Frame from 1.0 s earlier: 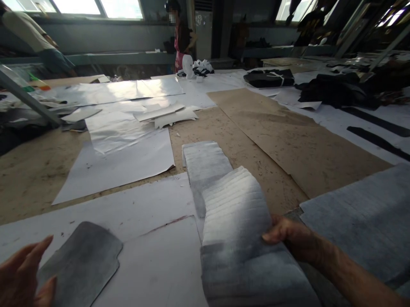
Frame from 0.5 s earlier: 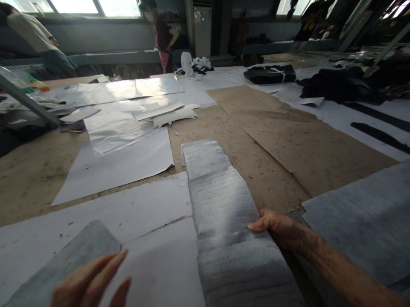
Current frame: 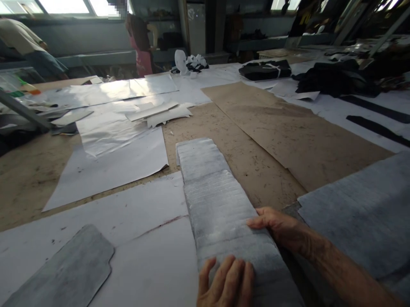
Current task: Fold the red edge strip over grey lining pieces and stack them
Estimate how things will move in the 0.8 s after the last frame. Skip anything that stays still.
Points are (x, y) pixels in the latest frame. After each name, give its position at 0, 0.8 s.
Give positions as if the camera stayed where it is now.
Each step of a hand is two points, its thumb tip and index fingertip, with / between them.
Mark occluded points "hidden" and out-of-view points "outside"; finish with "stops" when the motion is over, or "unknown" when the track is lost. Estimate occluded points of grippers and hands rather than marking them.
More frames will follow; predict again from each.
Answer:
long grey lining strip: (225, 229) (229, 236)
left hand: (247, 286)/(250, 267) outside/(253, 285)
right hand: (246, 223)/(238, 223) (301, 303)/(297, 274)

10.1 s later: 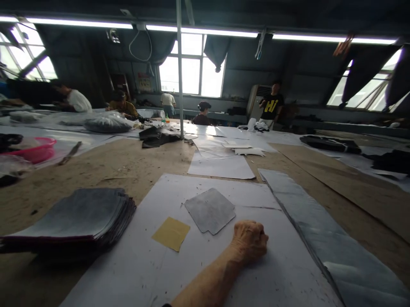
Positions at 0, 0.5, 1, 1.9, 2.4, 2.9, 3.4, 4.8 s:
small grey lining piece with red edge: (210, 210) (210, 210) (210, 210) (237, 204) (226, 284) (228, 288) (230, 287) (231, 283)
left hand: (266, 238)/(264, 239) (271, 236)/(269, 239) (246, 216)/(242, 224) (183, 230)/(182, 230) (207, 218)/(206, 213) (224, 245)/(234, 238) (228, 244)/(236, 246) (226, 244)/(237, 248)

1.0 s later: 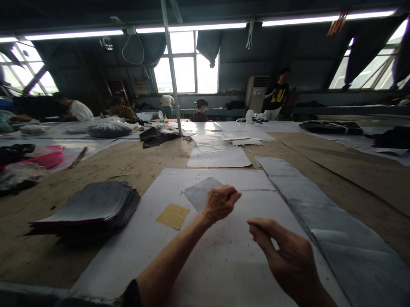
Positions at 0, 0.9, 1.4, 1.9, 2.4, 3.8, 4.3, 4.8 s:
small grey lining piece with red edge: (201, 194) (230, 186) (217, 246) (222, 253) (223, 250) (224, 247) (223, 248) (218, 248)
left hand: (237, 194)/(234, 201) (183, 213)/(182, 213) (203, 200)/(203, 196) (220, 222)/(229, 215) (222, 219)/(230, 221) (221, 220)/(231, 223) (221, 219)/(231, 223) (218, 216)/(224, 206)
right hand: (254, 227)/(246, 227) (233, 198)/(231, 202) (220, 239)/(222, 241) (241, 230)/(237, 219) (242, 225)/(237, 224) (250, 229)/(247, 226) (261, 223)/(257, 221) (237, 225)/(231, 224)

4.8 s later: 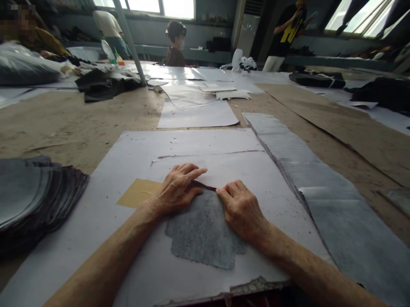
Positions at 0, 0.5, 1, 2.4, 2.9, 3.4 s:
left hand: (202, 188)/(209, 175) (188, 187)/(201, 189) (182, 184)/(195, 187) (183, 195)/(191, 197) (182, 196)/(190, 197) (200, 187)/(201, 179)
right hand: (226, 196)/(217, 194) (224, 194)/(215, 192) (214, 195)/(205, 197) (208, 186)/(196, 178) (210, 180)/(199, 178) (206, 186)/(208, 190)

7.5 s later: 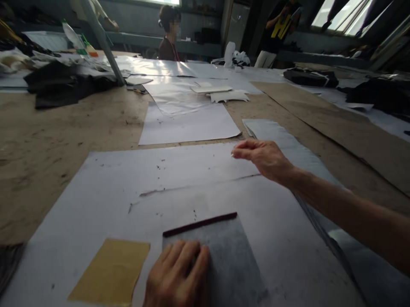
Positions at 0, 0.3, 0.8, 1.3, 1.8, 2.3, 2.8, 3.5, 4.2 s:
small grey lining piece with red edge: hidden (212, 287) (208, 283) (206, 283) (204, 284) (204, 283) (203, 280) (206, 278) (206, 278)
small white chalk piece: (233, 154) (249, 245) (240, 231) (225, 223) (218, 229) (215, 236) (209, 238) (185, 239) (166, 242)
right hand: (232, 151)/(233, 151) (251, 241)/(248, 246) (244, 233)/(238, 234) (230, 219)/(230, 226) (227, 223)/(227, 232) (226, 229)/(226, 238) (219, 232)/(219, 242) (187, 233)/(193, 241) (168, 239)/(177, 243)

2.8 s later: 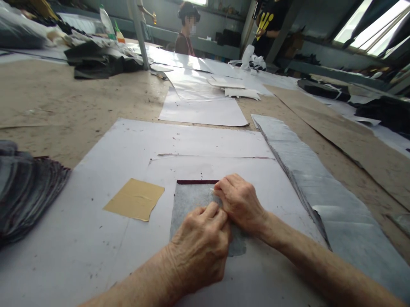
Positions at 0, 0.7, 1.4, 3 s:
small white chalk piece: (213, 189) (194, 187) (179, 187) (217, 192)
left hand: (227, 236)/(226, 234) (224, 242)/(224, 243) (225, 245)/(223, 241) (226, 226)/(225, 209)
right hand: (223, 186)/(221, 194) (197, 182)/(200, 190) (181, 184)/(187, 190) (226, 189)/(221, 196)

